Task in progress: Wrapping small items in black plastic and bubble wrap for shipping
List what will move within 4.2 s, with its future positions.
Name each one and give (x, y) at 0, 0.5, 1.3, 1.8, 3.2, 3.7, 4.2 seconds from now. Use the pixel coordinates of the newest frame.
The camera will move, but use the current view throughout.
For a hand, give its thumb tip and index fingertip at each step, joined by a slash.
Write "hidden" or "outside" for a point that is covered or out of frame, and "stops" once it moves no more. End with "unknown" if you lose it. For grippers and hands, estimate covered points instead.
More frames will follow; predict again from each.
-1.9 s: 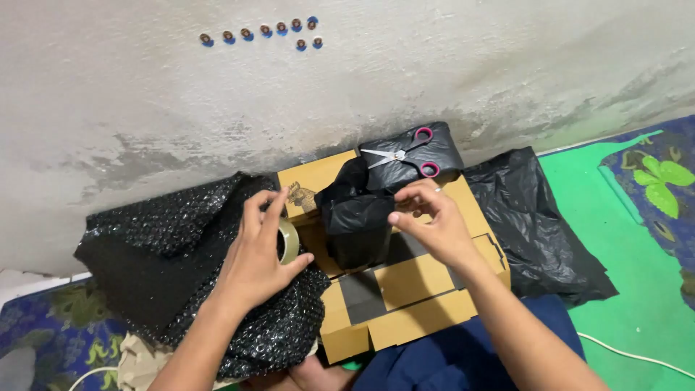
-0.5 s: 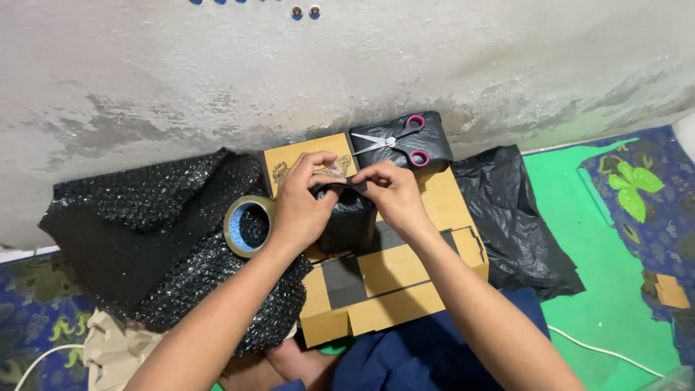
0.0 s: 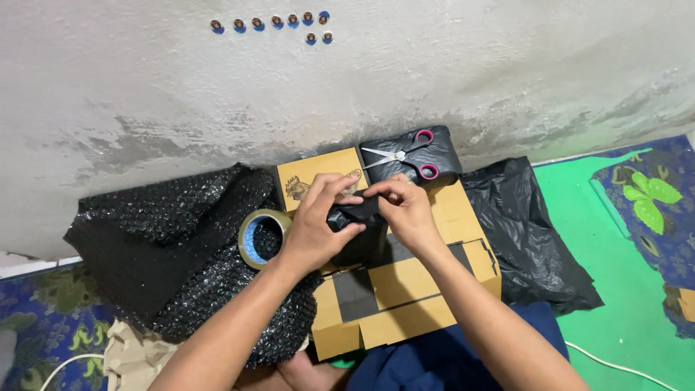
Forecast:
left hand: (361, 227)/(358, 179) (361, 227)/(365, 187) (354, 225)/(346, 172) (357, 228)/(348, 168) (354, 222)/(363, 185) (354, 223)/(363, 186) (359, 226)/(363, 192)
right hand: (375, 202)/(367, 193) (377, 210)/(368, 207) (367, 195)/(368, 195) (375, 226)/(380, 211) (369, 230)/(372, 228) (367, 226)/(372, 225) (364, 224)/(373, 224)

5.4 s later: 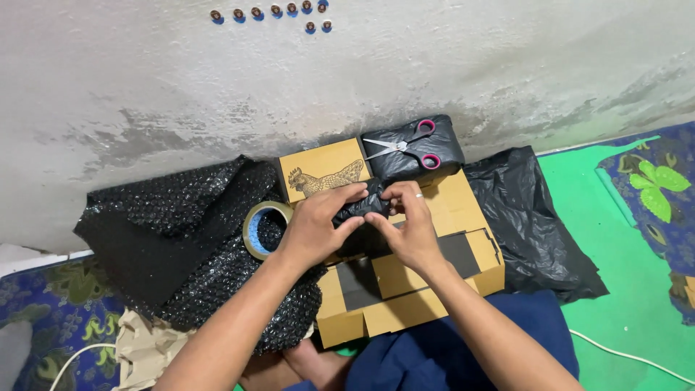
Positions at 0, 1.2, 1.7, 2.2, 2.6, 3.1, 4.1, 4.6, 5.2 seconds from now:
small black plastic-wrapped package: (363, 215) (358, 219) (361, 221) (372, 221) (386, 227) (389, 242) (379, 229) stops
left hand: (361, 222)/(366, 187) (357, 232)/(351, 183) (348, 235)/(344, 194) (368, 253)/(366, 186) (362, 254)/(356, 198) (358, 268)/(337, 242) (350, 233)/(335, 224) (338, 230)/(340, 241) (339, 229)/(339, 240)
right hand: (367, 215)/(385, 199) (375, 226)/(379, 182) (353, 257)/(382, 209) (360, 259)/(373, 221) (398, 250)/(410, 208) (412, 274)/(411, 253) (401, 245)/(420, 204) (421, 224)/(434, 225) (415, 231)/(429, 228)

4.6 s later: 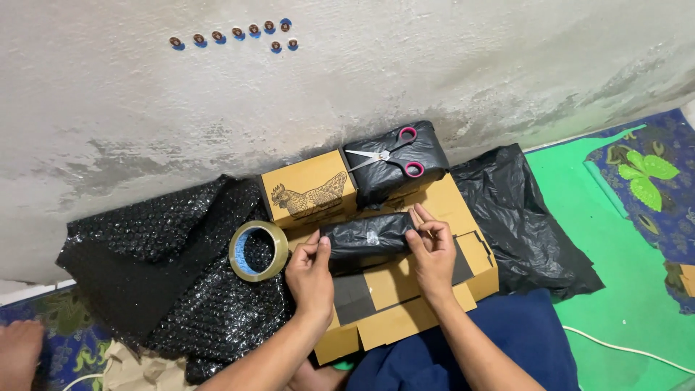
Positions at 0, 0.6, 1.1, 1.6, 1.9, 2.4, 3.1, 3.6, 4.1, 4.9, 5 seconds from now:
small black plastic-wrapped package: (367, 241) (368, 242) (366, 241) (378, 240) (382, 237) (381, 233) (378, 234) (380, 233) (375, 246) stops
pink-handled scissors: (387, 155) (387, 155) (387, 155) (387, 155) (387, 155) (387, 155) (387, 155) (387, 155) (391, 165) (335, 160) (329, 165)
left hand: (324, 242)/(327, 252) (325, 240)/(326, 251) (329, 240)/(324, 248) (385, 276)/(373, 213) (378, 265)/(369, 213) (382, 251)/(363, 208) (382, 276)/(360, 213) (375, 278)/(365, 217) (342, 221)/(336, 168) (304, 166)/(277, 148) (303, 171)/(281, 149)
right hand: (407, 230)/(420, 230) (401, 237)/(416, 233) (404, 229)/(413, 227) (409, 233)/(413, 223) (413, 230)/(412, 223) (392, 255)/(410, 205) (397, 224)/(405, 211) (400, 221)/(410, 211) (400, 205)/(401, 144) (351, 190)/(349, 152) (346, 193)/(342, 157)

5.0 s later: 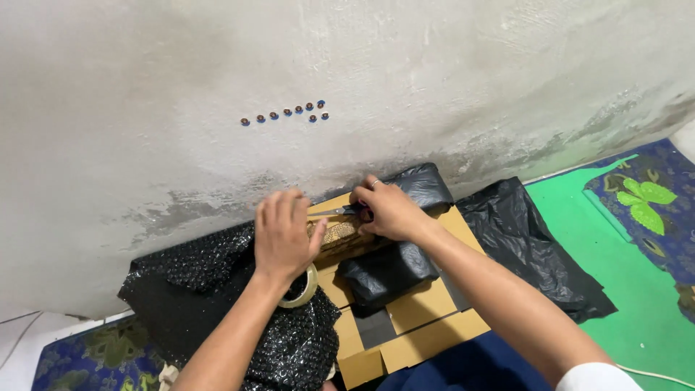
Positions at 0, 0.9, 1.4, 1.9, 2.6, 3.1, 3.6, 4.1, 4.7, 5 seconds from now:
small black plastic-wrapped package: (387, 277) (400, 267) (397, 297) hidden hidden (399, 348) stops
black plastic-wrapped package: (415, 189) (413, 205) (423, 236) (400, 311) (411, 300) (405, 298) (390, 312) stops
pink-handled scissors: (346, 211) (329, 219) (329, 219) (329, 219) (329, 219) (329, 219) (329, 219) (310, 211) (228, 257) (222, 264)
cardboard box with chicken print: hidden hidden (408, 207) (408, 207) (404, 211) (417, 214) (431, 199) (382, 205) (331, 227) (330, 227)
left hand: (325, 217)/(307, 200) (389, 291)/(382, 258) (380, 323)/(367, 277) (375, 361)/(356, 298) (402, 341)/(396, 278) (419, 321)/(393, 263) (366, 248)/(365, 236) (291, 242)/(297, 228) (217, 266)/(219, 255) (221, 271)/(219, 261)
right hand: (361, 235)/(357, 203) (415, 232)/(391, 181) (434, 270)/(405, 215) (410, 348)/(373, 292) (419, 204)/(437, 198) (430, 206)/(438, 209) (454, 187)/(450, 195) (400, 189)/(400, 192) (344, 212)/(359, 211) (347, 209)/(368, 199)

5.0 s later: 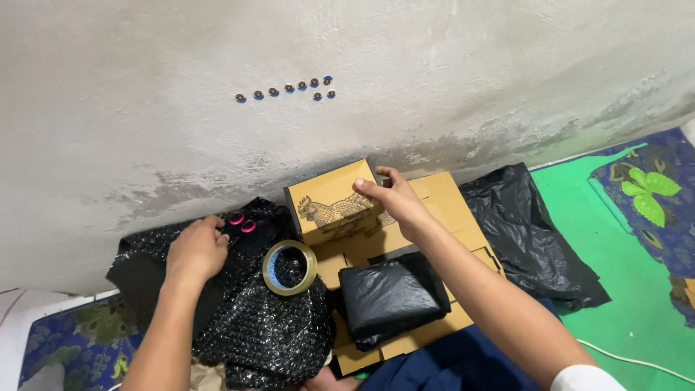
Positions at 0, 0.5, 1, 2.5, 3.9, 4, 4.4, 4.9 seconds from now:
small black plastic-wrapped package: (399, 332) (399, 332) (406, 329) (440, 210) (427, 213) stops
black plastic-wrapped package: (393, 294) (393, 294) (400, 289) (437, 182) (425, 177) (419, 178) stops
left hand: (222, 239)/(220, 229) (338, 275)/(331, 260) (364, 294)/(344, 294) (425, 187)/(400, 201) (441, 278)/(442, 264) (444, 292)/(447, 283) (263, 222)/(266, 219) (240, 244)/(232, 228)
right hand: (354, 182)/(376, 173) (452, 241)/(436, 244) (433, 275)/(430, 265) (469, 165)/(459, 170) (477, 160)/(473, 160) (483, 171)/(470, 161) (415, 252)/(427, 235) (411, 232)/(426, 218)

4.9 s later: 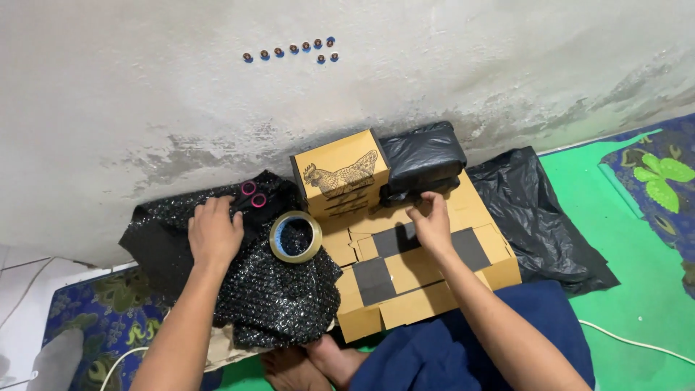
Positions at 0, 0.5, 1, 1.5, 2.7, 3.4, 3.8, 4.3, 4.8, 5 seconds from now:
pink-handled scissors: (236, 206) (265, 172) (408, 243) (426, 131) (420, 144) stops
cardboard box with chicken print: (340, 168) (340, 168) (340, 168) (337, 166) (383, 253) (387, 247) (390, 247) (345, 159) (330, 166) (331, 166)
left hand: (239, 217)/(232, 203) (265, 182)/(263, 175) (387, 257)/(388, 233) (336, 201)/(317, 129) (380, 281)/(371, 232) (374, 271)/(391, 242) (367, 279)/(373, 225) (327, 200)/(326, 140) (312, 198)/(313, 151) (316, 197)/(304, 166)
right hand: (407, 210)/(423, 196) (396, 225)/(411, 206) (413, 240)/(411, 228) (424, 125)/(434, 113) (400, 246)/(412, 223) (402, 236)/(412, 215) (447, 227)/(433, 212) (442, 224)/(425, 213) (436, 228)/(419, 217) (434, 228)/(418, 219)

